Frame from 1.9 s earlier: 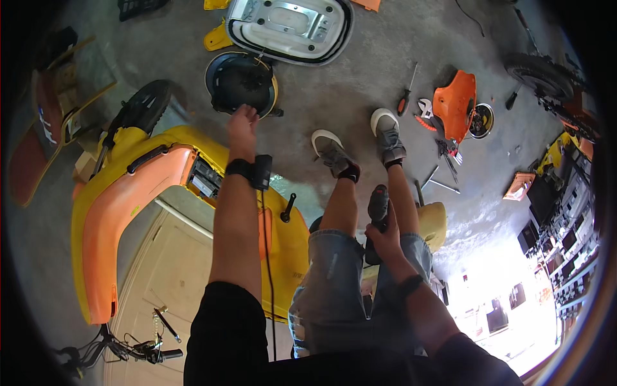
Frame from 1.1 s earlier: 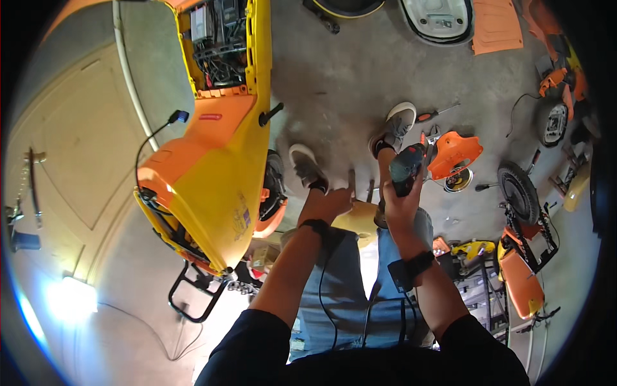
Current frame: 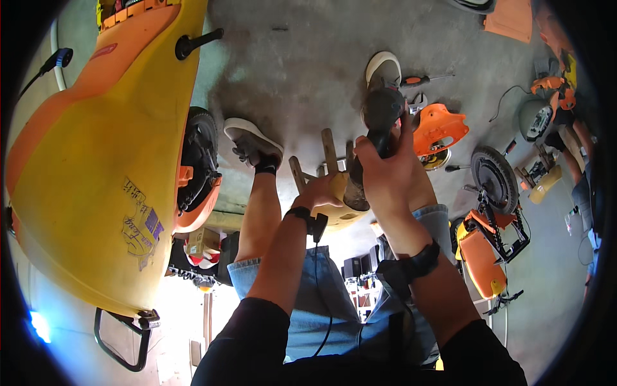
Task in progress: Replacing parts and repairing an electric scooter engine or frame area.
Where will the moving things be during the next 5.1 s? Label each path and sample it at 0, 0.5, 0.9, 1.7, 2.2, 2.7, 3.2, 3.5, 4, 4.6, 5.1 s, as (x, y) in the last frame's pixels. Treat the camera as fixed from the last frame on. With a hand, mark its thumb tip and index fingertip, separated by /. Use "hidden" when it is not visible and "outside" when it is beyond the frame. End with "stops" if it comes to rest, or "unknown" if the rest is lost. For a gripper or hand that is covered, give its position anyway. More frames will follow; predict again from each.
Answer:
cordless drill: (379, 130) (386, 128) (384, 129) (313, 82) (232, 131) (284, 91) (325, 71) (329, 46) (338, 26) (328, 81) hidden
left hand: (339, 207)/(339, 172) (352, 191)/(353, 160) (349, 192)/(348, 159) (321, 152)/(313, 131) (265, 219)/(264, 206) (166, 263)/(168, 250) (180, 277)/(182, 265) (183, 275)/(183, 264) (179, 267)/(179, 255) (153, 255)/(144, 249) (158, 249)/(153, 243)
right hand: (364, 139)/(389, 109) (373, 137)/(393, 108) (371, 142)/(386, 110) (292, 96)/(310, 60) (231, 93)/(240, 85) (293, 78)/(298, 45) (332, 63)/(347, 39) (335, 42)/(354, 17) (340, 21)/(361, 6) (220, 37)/(211, 37) (164, 128)/(164, 127)

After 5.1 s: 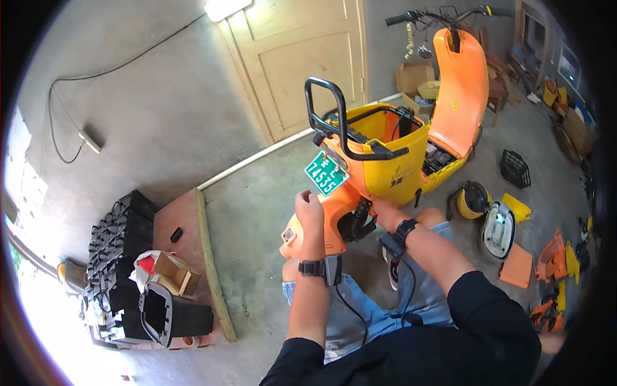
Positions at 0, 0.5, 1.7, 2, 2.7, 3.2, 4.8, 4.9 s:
left hand: (312, 194)/(308, 191) (299, 212)/(301, 211) (372, 206)/(366, 192) (371, 210)/(365, 199) (362, 218)/(360, 210) (364, 217)/(362, 212) (315, 252)/(317, 252) (314, 255)/(317, 255)
right hand: (373, 200)/(369, 201) (357, 212)/(361, 209) (371, 202)/(363, 202) (374, 209)/(369, 206) (378, 220)/(375, 208) (378, 218)/(376, 207) (368, 217)/(370, 210) (367, 217)/(370, 210)

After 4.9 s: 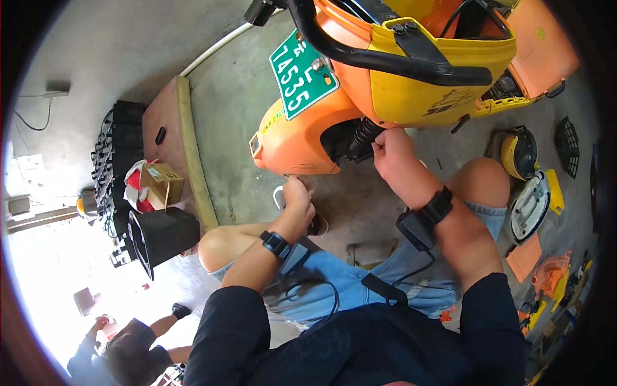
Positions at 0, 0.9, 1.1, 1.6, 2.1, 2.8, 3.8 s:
orange rear fender: (294, 141) (276, 136) (271, 130) (270, 132) (269, 128) (265, 116) (200, 127)
left hand: (296, 171)/(303, 170) (247, 140)/(267, 131) (237, 132)/(257, 120) (241, 129)/(262, 120) (240, 127)/(252, 114) (237, 123)/(242, 112) (185, 141)/(183, 129)
right hand: (379, 136)/(386, 125) (374, 133)/(379, 120) (383, 132)/(387, 124) (390, 129)/(389, 120) (389, 135)/(389, 117) (379, 130)/(382, 119) (377, 130)/(374, 119)

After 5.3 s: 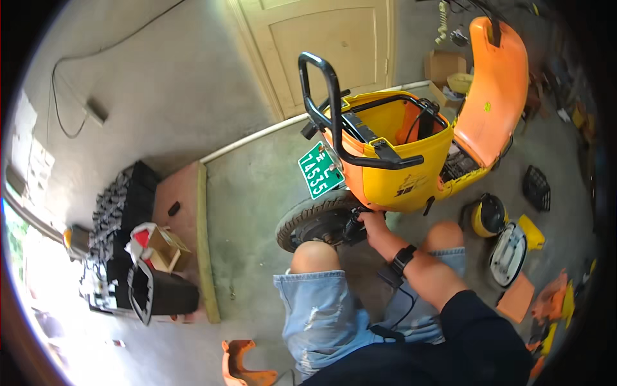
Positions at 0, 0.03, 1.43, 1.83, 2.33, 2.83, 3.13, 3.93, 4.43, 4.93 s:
long yellow side trim panel: (465, 181) (465, 181) (465, 181) (465, 181) (465, 181) (466, 184) (472, 186) (489, 244) (508, 313) (482, 297)
left hand: (222, 335)/(223, 332) (222, 334)/(223, 331) (339, 158)/(328, 141) (344, 145)/(345, 135) (352, 155)/(335, 139) (354, 159)/(330, 142) (355, 160)/(331, 143) (350, 150)/(344, 140) (351, 149)/(344, 136) (346, 147)/(339, 138)
right hand: (360, 216)/(361, 207) (359, 216)/(361, 206) (361, 228)/(360, 221) (379, 219)/(377, 213) (472, 187)/(477, 184) (451, 180)/(443, 184) (455, 190)/(453, 195) (488, 265)/(482, 266) (505, 313)/(497, 313) (473, 304)/(471, 299)

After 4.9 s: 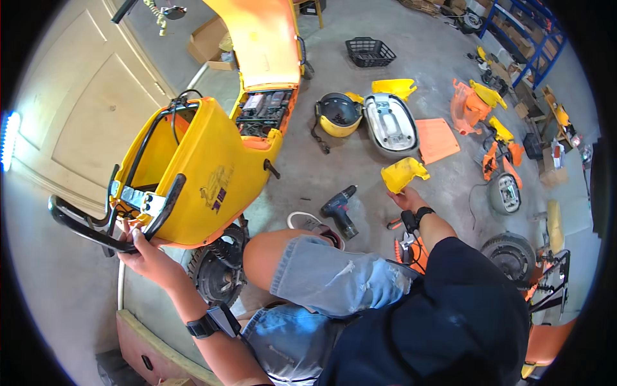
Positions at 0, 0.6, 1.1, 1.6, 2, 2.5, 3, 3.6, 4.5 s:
long yellow side trim panel: (404, 174) (388, 174) stops
orange contoured cover panel: (413, 253) (413, 253) (413, 253) (413, 253) (413, 253) (413, 253) (413, 253) (413, 253) (427, 217)
left hand: (135, 232)/(128, 228) (137, 234)/(130, 231) (146, 224)/(134, 222) (139, 228)/(132, 226) (130, 248)/(121, 237) (119, 242)/(115, 232) (115, 243)/(112, 235) (123, 236)/(121, 226) (128, 236)/(129, 224)
right hand: (402, 186)/(396, 184) (380, 173)/(376, 174) (355, 164)/(349, 162) (379, 188)/(377, 187) (422, 224)/(421, 224) (466, 287)/(464, 290) (421, 319)/(417, 322) (420, 276)/(415, 281) (414, 238)/(414, 245)

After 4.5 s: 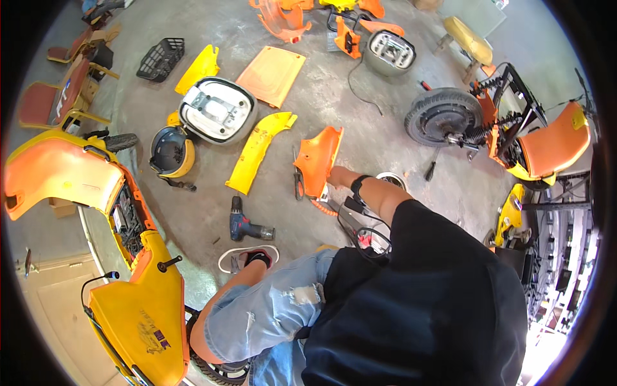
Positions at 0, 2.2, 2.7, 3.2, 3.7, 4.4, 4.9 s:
orange contoured cover panel: (318, 160) (474, 287) stops
metal socket wrench: hidden (380, 306) (380, 306) (380, 306) (366, 312) hidden hidden
left hand: outside (136, 381)/(135, 378) outside (378, 278)/(379, 272) (363, 306)/(362, 302) (367, 278)/(375, 272) (376, 263)/(383, 256)
right hand: (329, 179)/(335, 183) (107, 349)/(102, 338) (103, 340)/(101, 329) (92, 325)/(91, 314) stops

